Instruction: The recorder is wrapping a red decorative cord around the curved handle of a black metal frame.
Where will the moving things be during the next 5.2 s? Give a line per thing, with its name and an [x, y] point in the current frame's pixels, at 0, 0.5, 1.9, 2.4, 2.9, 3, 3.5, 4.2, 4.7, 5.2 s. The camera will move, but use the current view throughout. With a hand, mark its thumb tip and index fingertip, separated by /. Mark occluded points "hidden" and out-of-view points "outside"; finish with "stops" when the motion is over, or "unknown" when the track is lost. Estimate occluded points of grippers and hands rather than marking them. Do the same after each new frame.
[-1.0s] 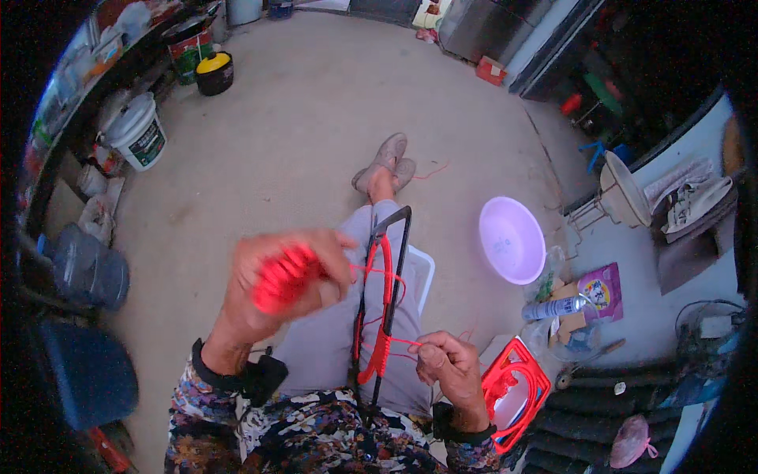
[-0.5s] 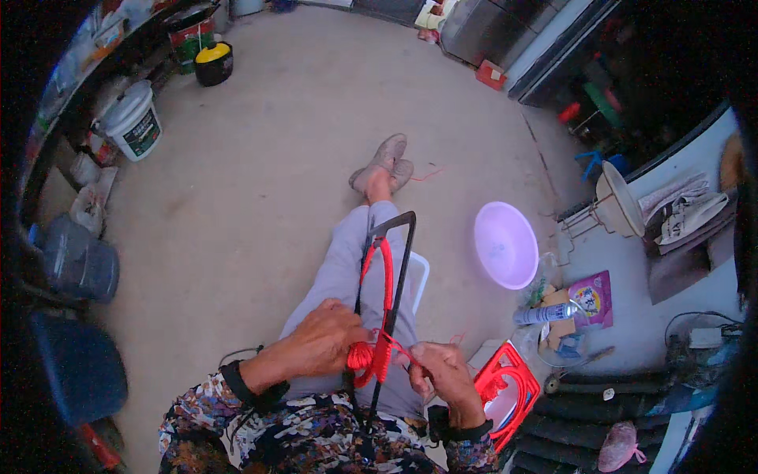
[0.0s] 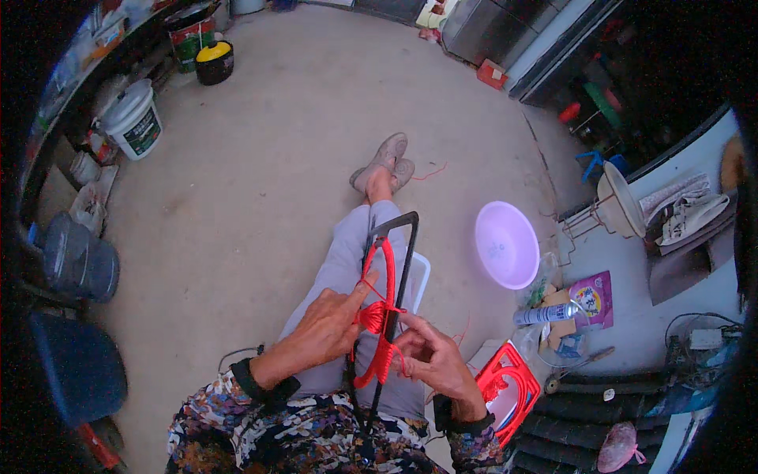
red cord bundle: [373, 318] [387, 324] [407, 362] [455, 380] [351, 403] [337, 404] [465, 409] [373, 328] [450, 356] [381, 337]
left hand: [354, 325]/[370, 273] [372, 333]/[383, 284] [375, 347]/[392, 332] [384, 353]/[394, 331] [382, 357]/[392, 325] [383, 357]/[391, 323] [386, 354]/[387, 345] [360, 310]/[359, 318] [329, 322]/[334, 328] [365, 271]/[362, 279]
right hand: [394, 359]/[397, 314] [376, 338]/[386, 304] [400, 352]/[397, 352] [440, 375]/[443, 381] [324, 419]/[329, 412] [315, 420]/[321, 413] [436, 424]/[445, 410] [376, 343]/[380, 310] [436, 352]/[435, 346] [376, 341]/[371, 325]

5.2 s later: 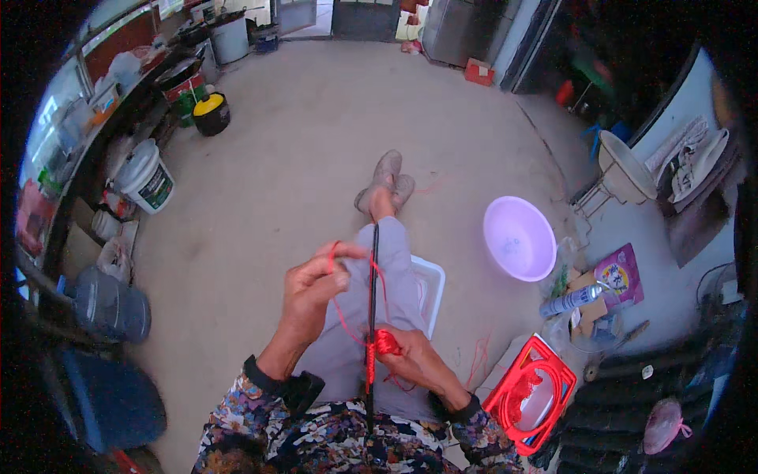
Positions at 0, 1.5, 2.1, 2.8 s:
red cord bundle: [386, 344] [369, 336] [567, 351] [428, 366]
black metal frame with red-wrapped handle: [372, 325] [372, 325] [390, 328] [398, 327]
left hand: [347, 280]/[347, 288] [336, 328]/[326, 327] [366, 343]/[373, 336] [398, 353]/[398, 340]
right hand: [382, 348]/[376, 333] [381, 348]/[384, 328] [559, 344]/[557, 349] [417, 361]/[410, 346]

